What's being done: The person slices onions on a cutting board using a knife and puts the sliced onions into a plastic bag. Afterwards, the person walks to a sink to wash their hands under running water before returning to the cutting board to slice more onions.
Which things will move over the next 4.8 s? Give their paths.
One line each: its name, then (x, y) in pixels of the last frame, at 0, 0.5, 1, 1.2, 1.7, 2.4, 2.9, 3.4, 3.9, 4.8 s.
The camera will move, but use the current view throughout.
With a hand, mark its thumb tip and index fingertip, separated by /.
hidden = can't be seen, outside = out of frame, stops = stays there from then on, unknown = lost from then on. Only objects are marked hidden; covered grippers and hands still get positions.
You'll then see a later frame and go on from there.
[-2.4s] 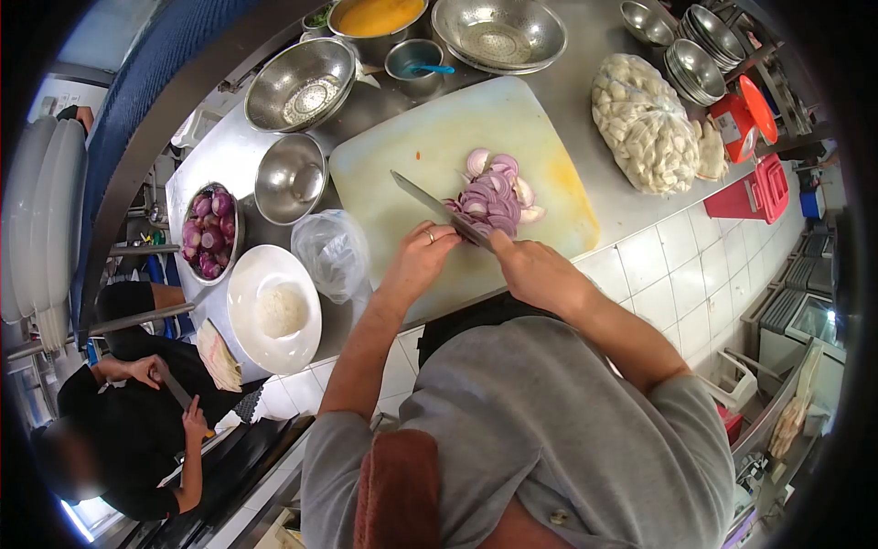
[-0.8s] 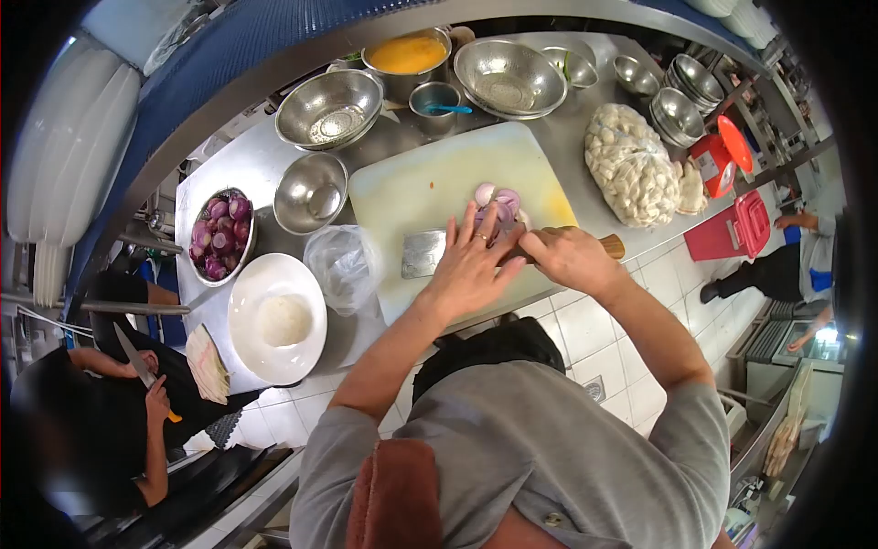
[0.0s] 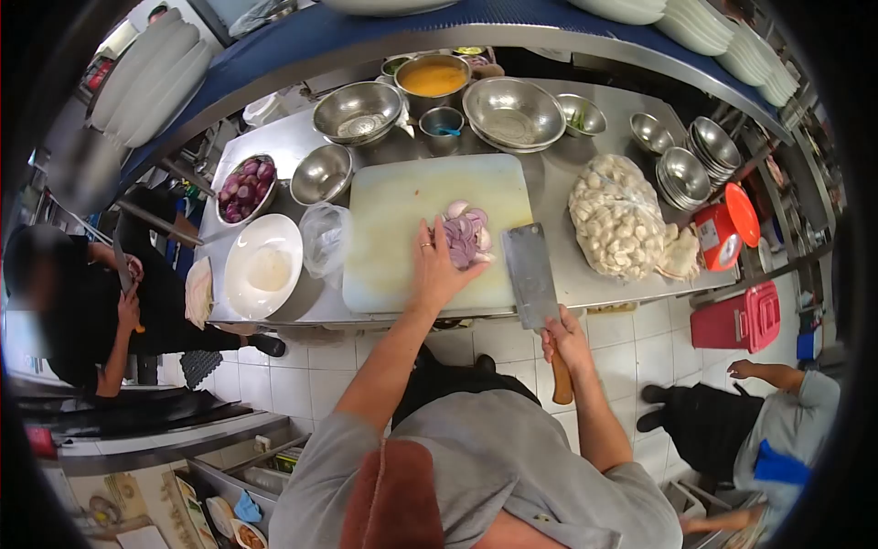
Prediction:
cleaver with wooden handle: (535, 291) (485, 300) (346, 287) (334, 269) (350, 246) (406, 223) (504, 207) (529, 228) (485, 248) (435, 199)
bunch of sliced red onion: (464, 239) (452, 228) (303, 231) (315, 228) (336, 218) (332, 228) stops
bunch of sliced red onion: (469, 217) (469, 217) (469, 217) (469, 217) (469, 217) (469, 217) (469, 217) (455, 233) (455, 227) (321, 215)
left hand: (483, 266)/(434, 220) (470, 235)/(459, 217) (324, 228)/(312, 217) (336, 225)/(329, 217) (342, 220)/(341, 213) (315, 220)/(318, 211) (430, 227)/(386, 202) (468, 239)/(454, 214) (458, 220)/(434, 207) (303, 201)/(313, 202)
right hand: (546, 320)/(545, 318) (495, 315)/(493, 308) (356, 293)/(355, 285) (344, 272)/(348, 275) (368, 248)/(373, 256) (420, 230)/(424, 237) (533, 254)/(526, 233) (551, 252)/(548, 254) (502, 275)/(500, 275) (462, 232)/(460, 215)

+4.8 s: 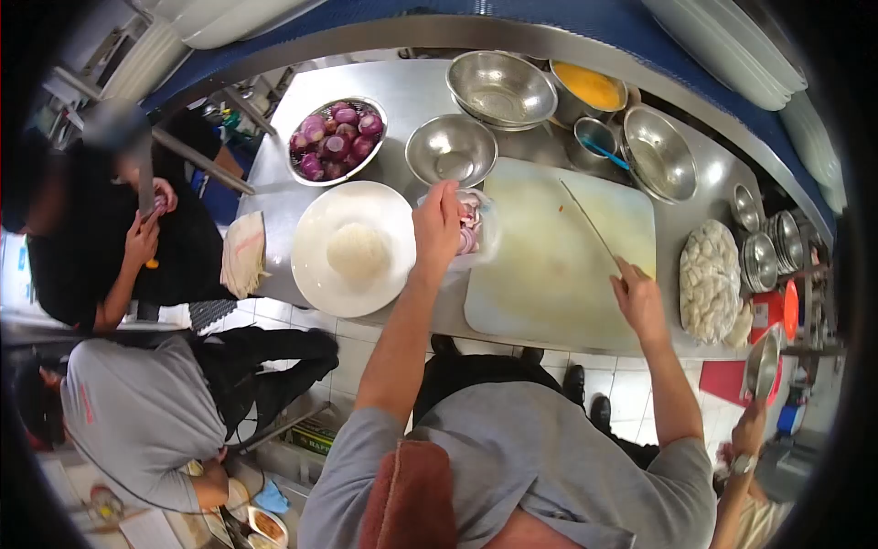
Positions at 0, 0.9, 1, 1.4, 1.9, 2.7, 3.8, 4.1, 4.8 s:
white plate with rice: (354, 248) (354, 248) (352, 248) (335, 246) stops
left hand: (453, 190)/(461, 193) (419, 267)/(415, 259) (410, 275)/(405, 268) (380, 284)/(373, 278) (425, 243)/(424, 235) (427, 229)/(431, 206) (430, 240)/(428, 213) (485, 277)/(478, 244) (521, 475)/(514, 472)
right hand: (614, 277)/(618, 260) (515, 234)/(519, 217) (518, 235)/(519, 218) (502, 234)/(508, 213) (512, 226)/(491, 208) (497, 225)/(485, 212) (511, 219)/(502, 185) (536, 230)/(526, 208) (656, 408)/(652, 403)

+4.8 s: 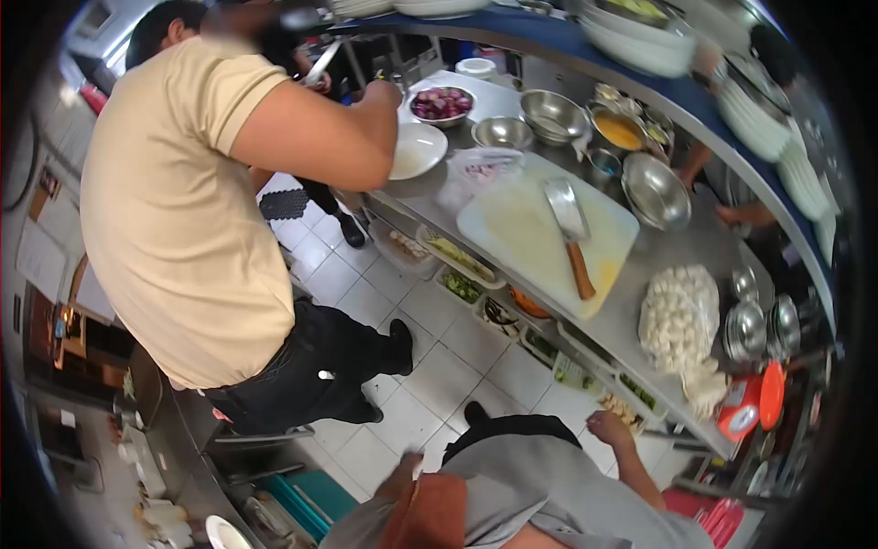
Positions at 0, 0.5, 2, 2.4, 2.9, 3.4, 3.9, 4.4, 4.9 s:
left hand: (428, 447)/(425, 443) (470, 454)/(466, 447) (689, 309)/(685, 300) (698, 307)/(689, 298) (699, 316)/(696, 299) (543, 539)/(532, 538) outside/(518, 548) (506, 548)/(506, 544) (507, 530)/(506, 527)
right hand: (589, 427)/(587, 423) (625, 500)/(620, 499) (689, 517)/(690, 515) (662, 504)/(662, 500) (677, 485)/(676, 481) (681, 458)/(679, 455) (659, 462)/(658, 458) (657, 459)/(658, 459) (663, 462)/(663, 470)

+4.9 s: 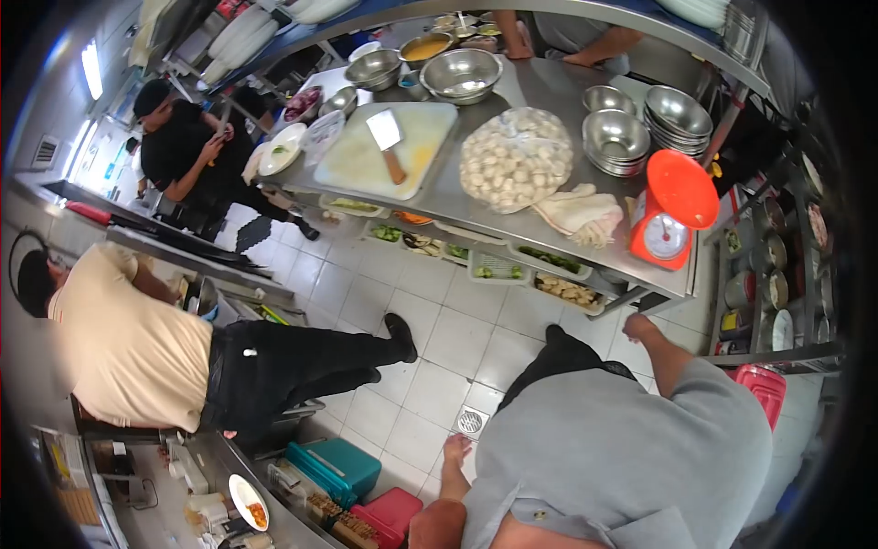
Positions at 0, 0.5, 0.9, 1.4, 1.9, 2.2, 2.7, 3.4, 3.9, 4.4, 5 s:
left hand: (460, 433)/(463, 431) (450, 347)/(452, 349) (529, 145)/(512, 137) (513, 136)/(499, 141) (468, 402)/(462, 405) (504, 441)/(503, 439) (507, 448)/(506, 446) (674, 422)/(669, 422) (711, 455)/(707, 454) (787, 458)/(785, 458) (790, 466)/(787, 465)
right hand: (623, 329)/(628, 339) (633, 340)/(638, 347) (641, 341)/(638, 345) (638, 357)/(636, 362) (647, 340)/(646, 345) (638, 345)/(641, 349) (677, 372)/(675, 372) outside unknown

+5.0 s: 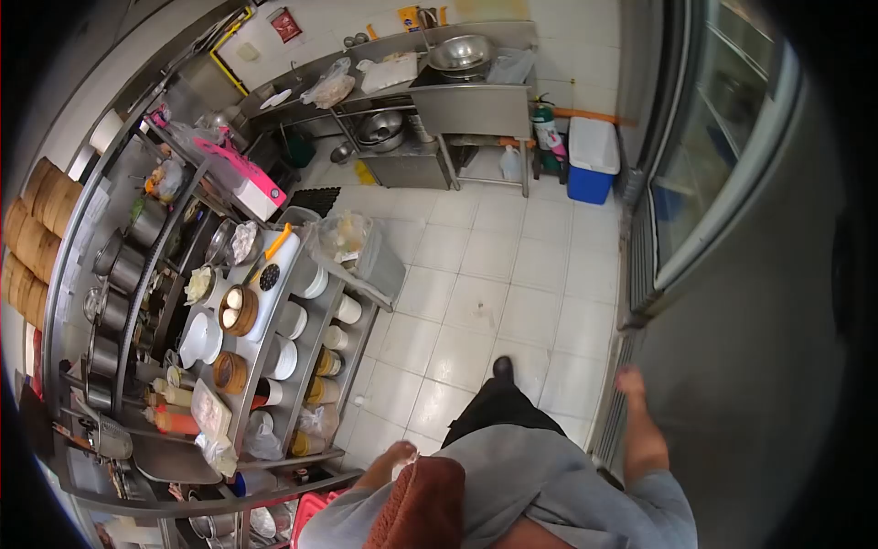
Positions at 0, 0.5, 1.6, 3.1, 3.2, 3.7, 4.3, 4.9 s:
left hand: (417, 448)/(419, 450) (421, 304)/(418, 310) (437, 41)/(438, 42) (434, 46)/(435, 46) (433, 50)/(433, 50) (432, 43)/(434, 43) (447, 68)/(447, 67) (450, 234)/(449, 238)
right hand: (617, 378)/(616, 378) (614, 322)/(612, 325) (473, 55)/(472, 55) (445, 42)/(444, 45) (445, 45)/(444, 47) (459, 44)/(459, 44) (465, 60)/(462, 58) (443, 39)/(439, 37)

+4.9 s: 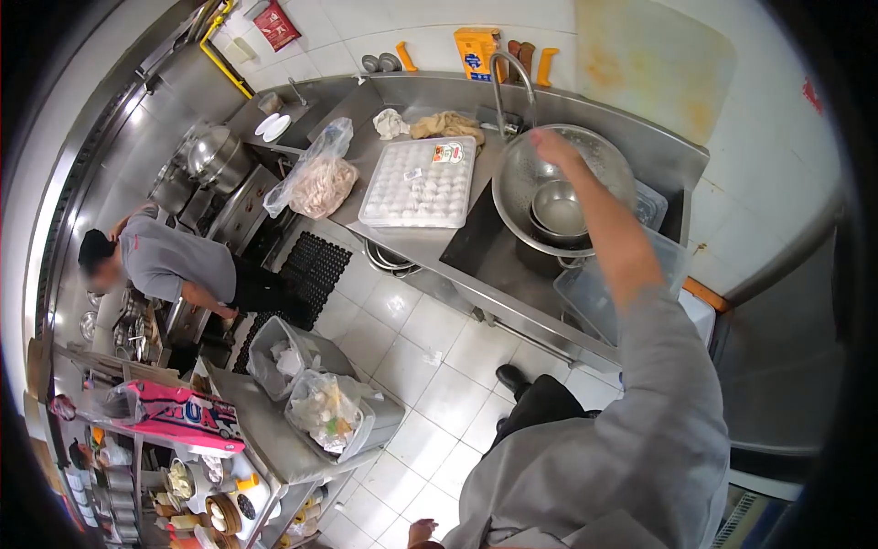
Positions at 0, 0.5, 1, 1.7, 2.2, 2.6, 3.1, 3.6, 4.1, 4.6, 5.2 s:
left hand: (438, 518)/(437, 515) (420, 496)/(419, 497) (458, 548)/(451, 547) outside outside outside outside outside outside outside outside
right hand: (538, 143)/(530, 131) (505, 130)/(505, 129) (451, 176)/(448, 171) (421, 423)/(426, 415) outside/(316, 546) outside outside outside outside outside outside

